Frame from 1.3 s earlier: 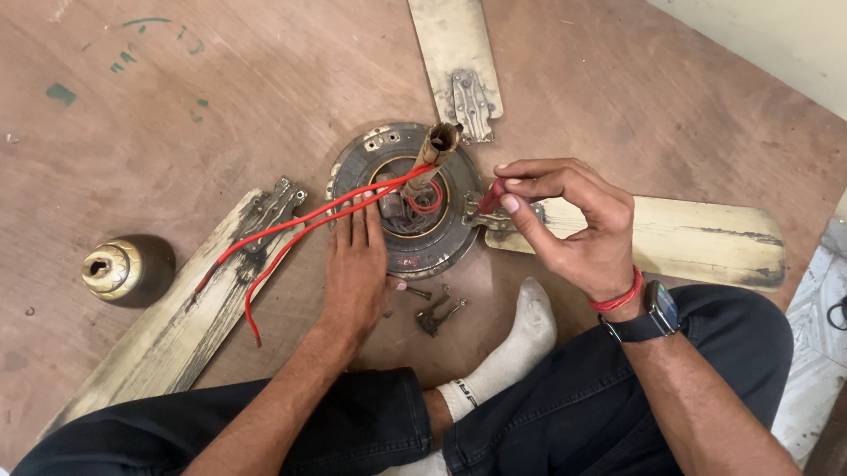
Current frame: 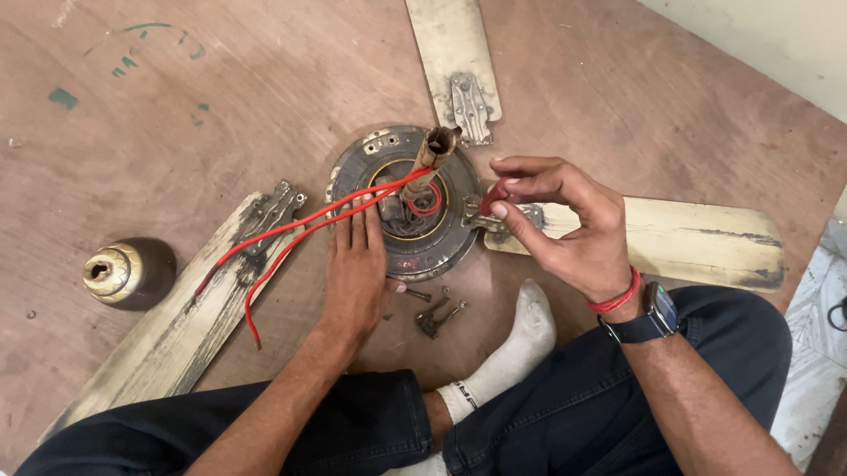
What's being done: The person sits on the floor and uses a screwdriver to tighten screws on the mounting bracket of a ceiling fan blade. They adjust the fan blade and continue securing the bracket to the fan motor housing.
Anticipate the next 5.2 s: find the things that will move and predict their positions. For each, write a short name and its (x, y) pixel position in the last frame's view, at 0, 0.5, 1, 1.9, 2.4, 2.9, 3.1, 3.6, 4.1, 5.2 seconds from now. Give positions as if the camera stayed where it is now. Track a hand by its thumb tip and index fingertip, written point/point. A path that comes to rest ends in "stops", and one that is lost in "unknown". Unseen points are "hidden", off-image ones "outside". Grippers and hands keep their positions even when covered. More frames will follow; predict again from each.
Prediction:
red-handled screwdriver: (491, 200) (492, 198) (495, 200) (553, 227) (521, 214) (496, 227) (496, 228) (484, 226) (489, 210) (501, 184)
ceiling fan motor with downrod, red wires and one cream blade: (404, 202) (404, 202) (404, 202) (405, 224) (403, 225) (393, 230) (394, 226) (390, 218) (392, 214) (395, 209)
left hand: (401, 286)/(366, 200) (402, 287)/(367, 200) (401, 287)/(366, 203) (431, 305)/(371, 225) (417, 281)/(374, 246) (335, 228)/(321, 210) (334, 231)/(322, 217) (331, 230)/(319, 213) (333, 234)/(326, 215) (361, 267)/(341, 263)
right hand: (500, 207)/(513, 189) (500, 205)/(513, 186) (497, 207)/(515, 189) (551, 170)/(532, 160) (492, 208)/(490, 200) (482, 232)/(486, 213) (483, 228)/(486, 210) (472, 229)/(479, 216) (470, 215)/(476, 198) (474, 188)/(470, 153)

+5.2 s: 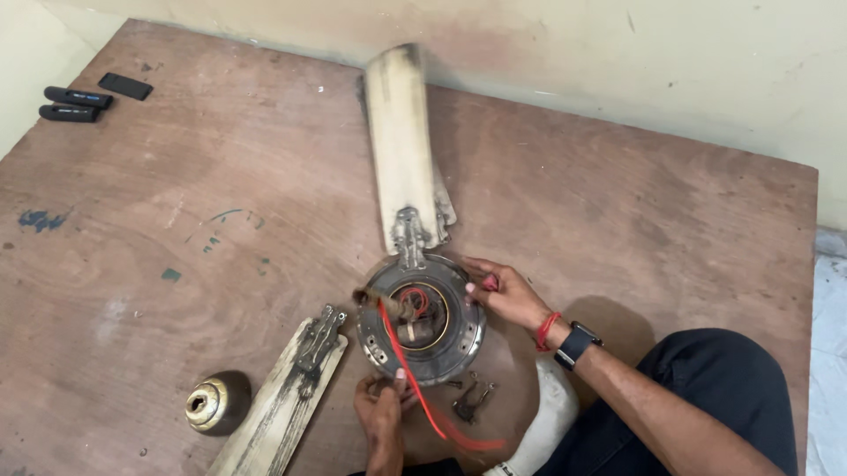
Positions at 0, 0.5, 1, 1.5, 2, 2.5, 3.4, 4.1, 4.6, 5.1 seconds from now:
red-handled screwdriver: (491, 283) (487, 294) (491, 294) (491, 292) (494, 272) (545, 264) (533, 321) (540, 297) (557, 304) (534, 267)
ceiling fan motor with downrod, red wires and one cream blade: (421, 319) (415, 307) stops
grey-stained fan blade with bracket: (441, 198) (441, 198) (441, 198) (441, 198) (398, 151) (437, 153) (477, 189) (501, 194) (565, 212) (557, 219)
left hand: (399, 372)/(384, 372) (424, 359)/(414, 352) (421, 357)/(412, 349) (410, 356)/(405, 352) (408, 357)/(399, 351) (404, 350)/(392, 346) (407, 351)/(383, 344) (401, 353)/(361, 350) (398, 351)/(360, 344) (397, 353)/(355, 345)
right hand: (469, 290)/(462, 264) (478, 301)/(492, 307) (488, 305)/(480, 294) (488, 295)/(480, 288) (445, 230)/(445, 235) (518, 222)/(514, 224) (478, 295)/(475, 290) (503, 259)/(506, 252) (521, 267)/(519, 268) (512, 283)/(524, 284)

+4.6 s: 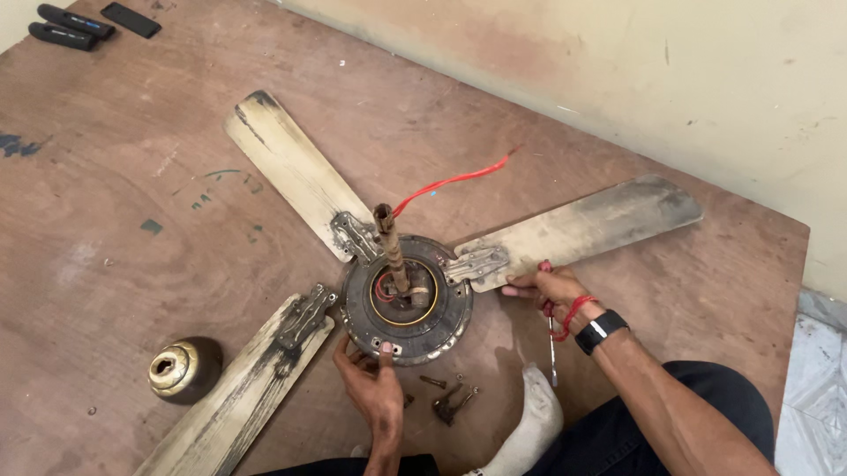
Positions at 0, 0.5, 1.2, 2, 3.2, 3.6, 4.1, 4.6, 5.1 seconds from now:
red-handled screwdriver: (549, 320) (534, 280) (535, 283) (548, 307) (529, 312) stops
grey-stained fan blade with bracket: (576, 230) (571, 236) (584, 248) (590, 293) (585, 308) stops
left hand: (389, 345)/(349, 333) (388, 347)/(345, 333) (433, 361)/(441, 322) stops
right hand: (518, 279)/(516, 280) (510, 293)/(521, 296) (498, 321)/(467, 258) (494, 345)/(485, 282) (475, 324)/(475, 299) stops

